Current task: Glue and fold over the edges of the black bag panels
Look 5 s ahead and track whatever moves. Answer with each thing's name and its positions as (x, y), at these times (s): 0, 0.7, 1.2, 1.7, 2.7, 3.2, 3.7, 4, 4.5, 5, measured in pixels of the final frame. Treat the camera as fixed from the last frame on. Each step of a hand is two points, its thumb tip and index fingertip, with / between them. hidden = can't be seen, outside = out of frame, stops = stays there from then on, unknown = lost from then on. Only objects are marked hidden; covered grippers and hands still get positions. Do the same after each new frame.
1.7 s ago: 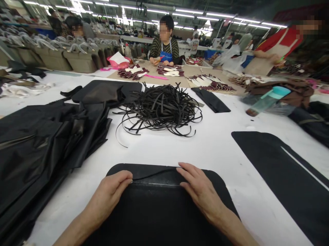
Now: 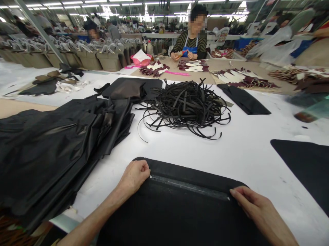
black bag panel with slit: (181, 212) (181, 212) (181, 212) (181, 212) (181, 212) (181, 212) (181, 212) (181, 212) (185, 217) (187, 220)
left hand: (148, 170)/(148, 175) (150, 169)/(147, 174) (145, 180)/(154, 173) (147, 185)/(166, 175) (168, 192)/(180, 182) (165, 187)/(178, 178) (129, 177)/(142, 168) (167, 217)/(182, 208) (171, 215)/(187, 209) (172, 210)/(188, 208)
right hand: (230, 190)/(234, 202) (233, 191)/(236, 203) (236, 194)/(236, 202) (237, 196)/(236, 198) (199, 198)/(188, 181) (220, 205)/(207, 189) (245, 202)/(234, 192) (198, 178)/(194, 172) (207, 172)/(204, 180) (225, 181)/(216, 188)

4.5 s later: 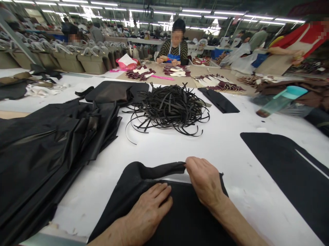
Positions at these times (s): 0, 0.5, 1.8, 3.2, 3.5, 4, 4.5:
left hand: (160, 210)/(175, 201) (160, 205)/(174, 200) (189, 194)/(192, 199) (143, 182)/(151, 186) (148, 182)/(155, 180) (164, 186)/(166, 190) (162, 193)/(168, 192)
right hand: (189, 164)/(187, 171) (201, 167)/(195, 175) (217, 176)/(209, 168) (173, 189)/(170, 192) (174, 188)/(170, 189) (173, 187)/(171, 189) (179, 194)/(174, 193)

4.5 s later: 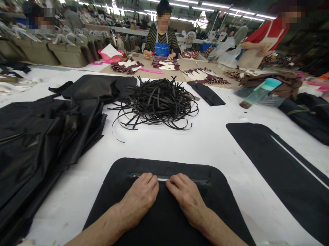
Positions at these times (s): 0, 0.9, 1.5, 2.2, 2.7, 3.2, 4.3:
black bag panel with slit: (167, 206) (169, 209) (168, 208) (163, 207) (162, 208) (166, 208) (160, 200)
left hand: (153, 189)/(159, 187) (156, 191)/(168, 184) (156, 193)/(167, 184) (132, 191)/(140, 185) (120, 187)/(131, 178) (141, 190)/(154, 181) (120, 171)/(133, 166)
right hand: (170, 188)/(166, 187) (205, 195)/(196, 187) (209, 197)/(197, 185) (210, 200)/(196, 186) (207, 191)/(195, 180) (181, 189)/(170, 181) (146, 171)/(142, 173)

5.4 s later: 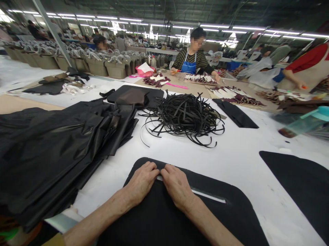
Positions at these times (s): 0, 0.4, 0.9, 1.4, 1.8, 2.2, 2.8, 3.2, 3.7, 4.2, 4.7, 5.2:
left hand: (155, 174)/(158, 179) (156, 174)/(158, 178) (156, 172)/(158, 178) (156, 173)/(160, 176) (158, 172)/(159, 176) (157, 170)/(158, 175) (161, 178)/(169, 177) (162, 184)/(177, 180) (144, 178)/(156, 174) (168, 190)/(178, 183) (180, 191)/(195, 186) (186, 194)/(196, 188)
right hand: (164, 175)/(162, 178) (164, 178)/(165, 178) (166, 179)/(165, 179) (194, 186)/(190, 186) (202, 186)/(200, 192) (202, 185)/(200, 189) (204, 184)/(201, 189) (206, 185)/(201, 188) (206, 185)/(203, 190) (205, 185)/(202, 190) (205, 189)/(203, 189) (220, 195)/(220, 199)

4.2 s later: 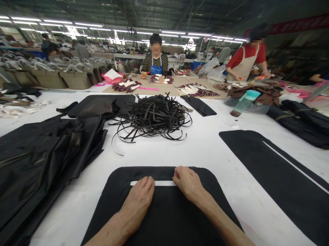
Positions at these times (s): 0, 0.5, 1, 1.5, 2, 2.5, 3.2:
left hand: (145, 192)/(155, 182) (157, 189)/(170, 179) (162, 190)/(172, 181) (172, 190)/(182, 180) (175, 186)/(188, 179) (174, 187)/(187, 180) (122, 189)/(133, 174)
right hand: (178, 175)/(177, 180) (179, 179)/(177, 179) (191, 179)/(191, 183) (191, 180)/(190, 180) (200, 180)/(200, 180) (197, 181)/(197, 182) (198, 176)/(196, 176)

